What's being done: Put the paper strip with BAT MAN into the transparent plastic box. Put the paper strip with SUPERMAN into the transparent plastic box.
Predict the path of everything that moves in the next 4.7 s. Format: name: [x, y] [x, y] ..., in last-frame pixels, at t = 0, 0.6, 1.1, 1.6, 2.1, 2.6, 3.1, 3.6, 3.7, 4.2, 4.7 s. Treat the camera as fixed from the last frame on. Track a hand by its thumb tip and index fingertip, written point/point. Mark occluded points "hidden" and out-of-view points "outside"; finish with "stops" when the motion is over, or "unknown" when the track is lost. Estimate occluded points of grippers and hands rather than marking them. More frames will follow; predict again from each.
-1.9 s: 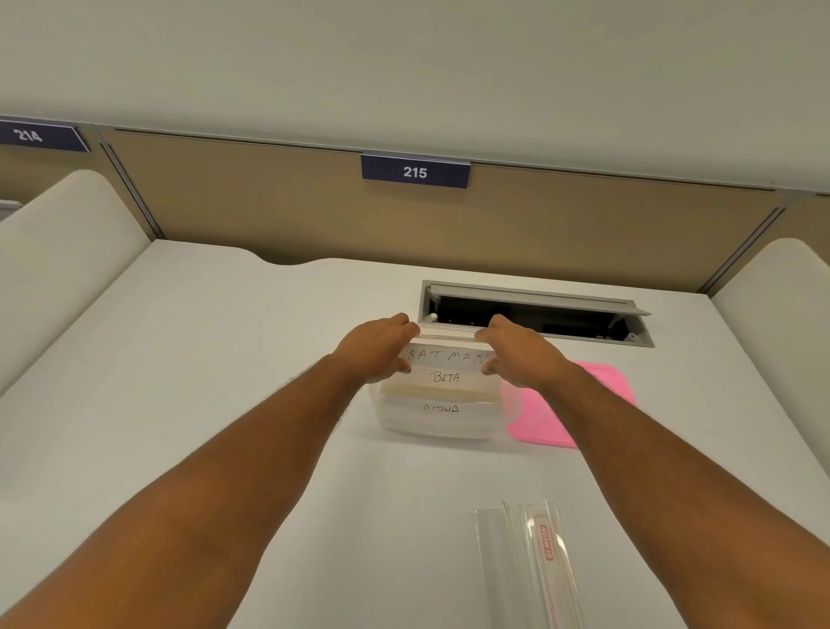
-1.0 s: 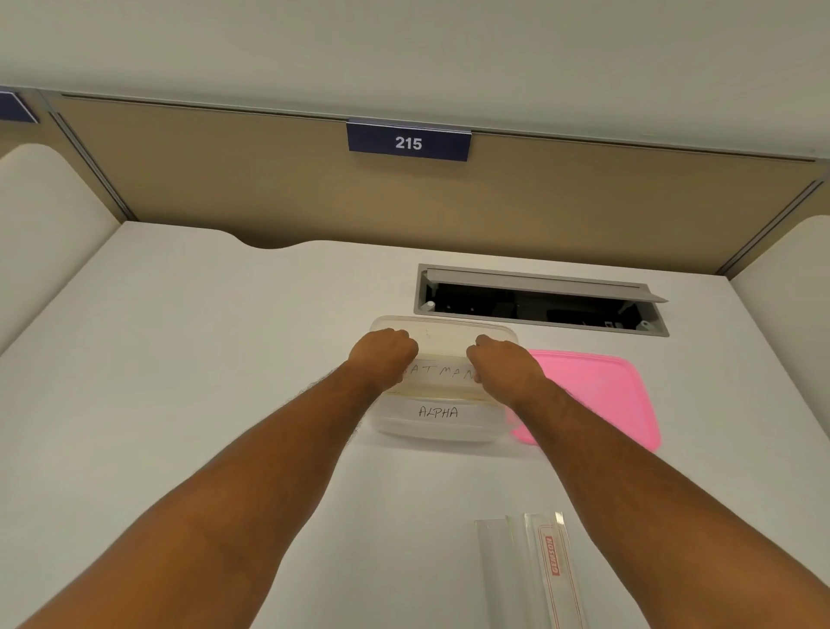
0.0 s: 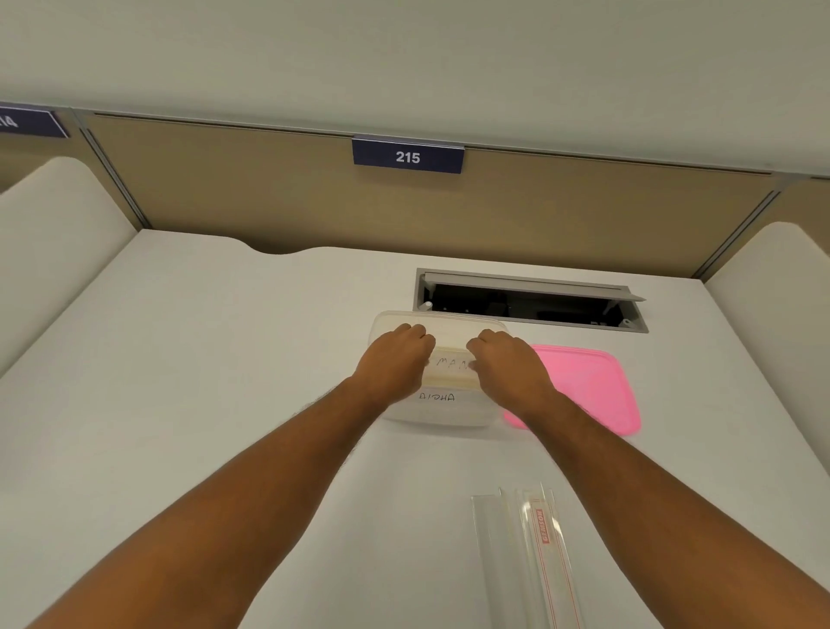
SUPERMAN paper strip: [501, 571] [501, 571] [503, 574] [474, 555] [431, 484] [438, 469] [466, 415] [457, 379] [458, 375] [456, 359] [440, 368]
left hand: [423, 354]/[423, 349] [448, 431]/[453, 415] [444, 461]/[449, 447] [436, 458]/[441, 444] [431, 439]/[443, 441] [462, 440]/[469, 448] [452, 385]/[459, 385] [430, 364]/[434, 357] [426, 360]/[426, 355] [420, 362]/[424, 318] [404, 374]/[407, 347]
right hand: [474, 359]/[477, 356] [484, 426]/[489, 430] [521, 491]/[491, 500] [497, 488]/[488, 488] [485, 456]/[478, 457] [482, 429]/[475, 416] [507, 362]/[498, 378] [466, 433]/[472, 393] [473, 425]/[474, 387] [498, 372]/[491, 330] [474, 378]/[468, 355]

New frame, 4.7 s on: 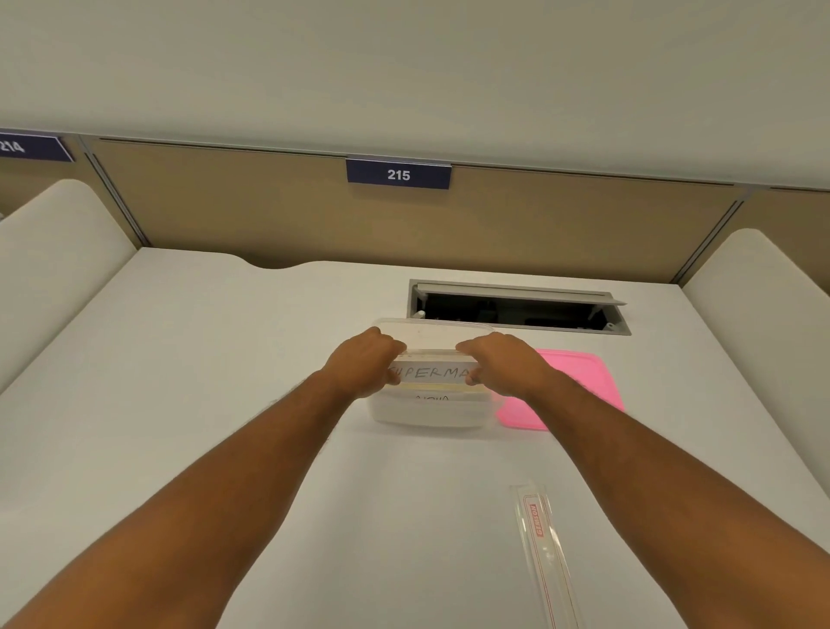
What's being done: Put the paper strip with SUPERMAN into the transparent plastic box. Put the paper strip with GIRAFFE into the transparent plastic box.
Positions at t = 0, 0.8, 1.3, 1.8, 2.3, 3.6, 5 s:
SUPERMAN paper strip: [434, 371] [429, 393] [429, 398] [439, 398] [432, 398] stops
GIRAFFE paper strip: [547, 562] [547, 562] [547, 562] [547, 562] [547, 562] [511, 509] [460, 361]
left hand: [400, 377]/[402, 351] [395, 390]/[398, 369] [398, 384]/[404, 363] [435, 383]/[438, 371] [440, 434]/[446, 420] [466, 451]/[465, 456] [433, 382]/[433, 321]
right hand: [466, 378]/[460, 357] [463, 392]/[460, 374] [467, 390]/[462, 375] [470, 390]/[470, 373] [502, 430]/[511, 430] [469, 436]/[470, 429] [483, 366]/[484, 339]

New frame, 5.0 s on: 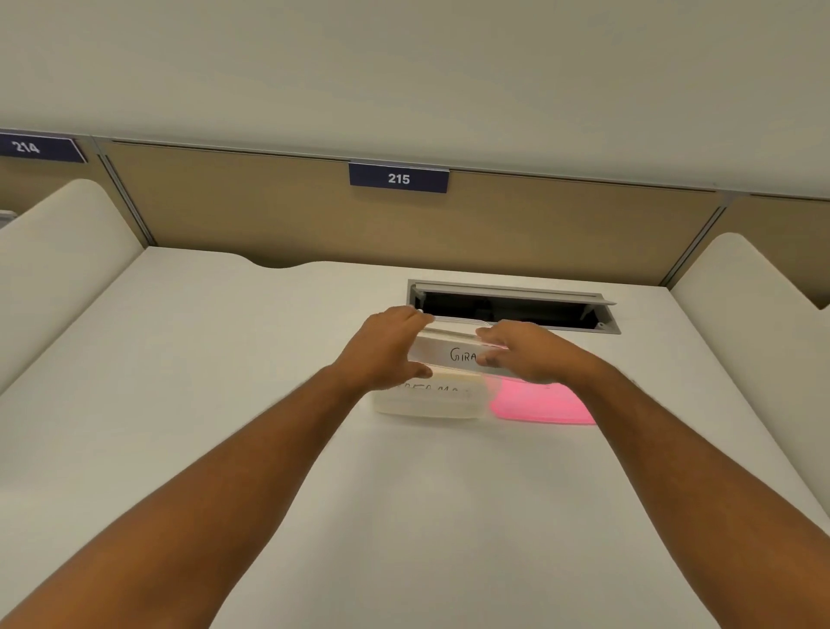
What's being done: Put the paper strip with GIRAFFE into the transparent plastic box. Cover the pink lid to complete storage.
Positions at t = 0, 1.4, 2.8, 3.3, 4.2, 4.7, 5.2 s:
GIRAFFE paper strip: [456, 353] [434, 350] [434, 355] [434, 355] hidden hidden hidden
pink plastic lid: [545, 393] [545, 393] [550, 388] [579, 373] [432, 321] [431, 348] [432, 355]
left hand: [430, 371]/[430, 314] [400, 360]/[397, 340] [425, 385]/[415, 352] [427, 389]/[414, 356] [371, 345]/[377, 340] [371, 363]/[365, 376] [373, 363]/[372, 361]
right hand: [477, 356]/[479, 332] [464, 357]/[466, 342] [514, 432]/[511, 430] [549, 377]/[546, 381] [491, 338]/[500, 331] [493, 378]/[495, 376] [494, 382]/[499, 378]

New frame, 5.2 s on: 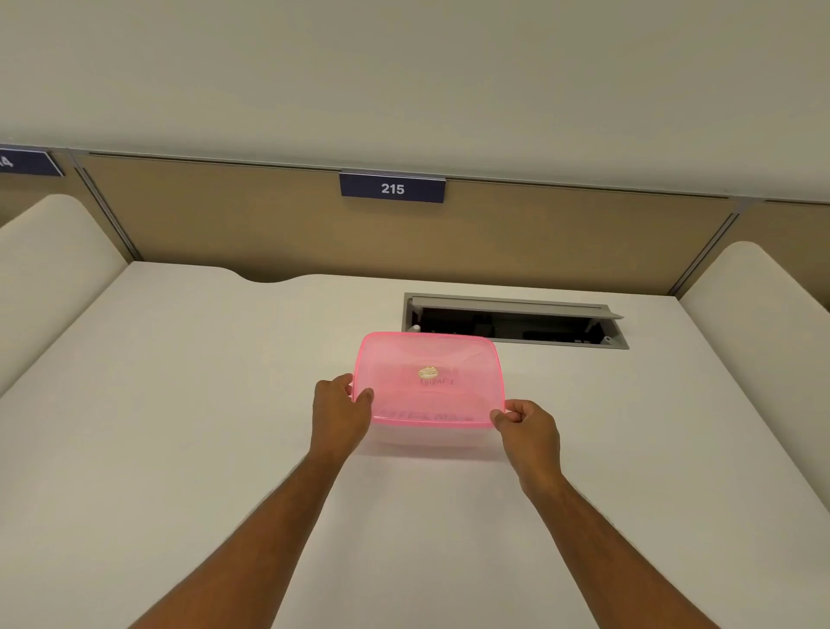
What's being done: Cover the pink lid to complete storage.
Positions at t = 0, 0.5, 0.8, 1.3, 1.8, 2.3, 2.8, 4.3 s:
left hand: [366, 391]/[364, 388] [386, 349]/[364, 328] [388, 333]/[376, 334] [383, 329]/[379, 335] [381, 329]/[377, 335] [382, 337]/[364, 341] [364, 360]/[356, 362] [397, 367]/[384, 344]
right hand: [495, 411]/[501, 405] [480, 359]/[495, 338] [481, 334]/[481, 343] [486, 329]/[486, 341] [490, 328]/[487, 347] [496, 357]/[507, 373] [503, 363]/[489, 398] [451, 375]/[463, 352]

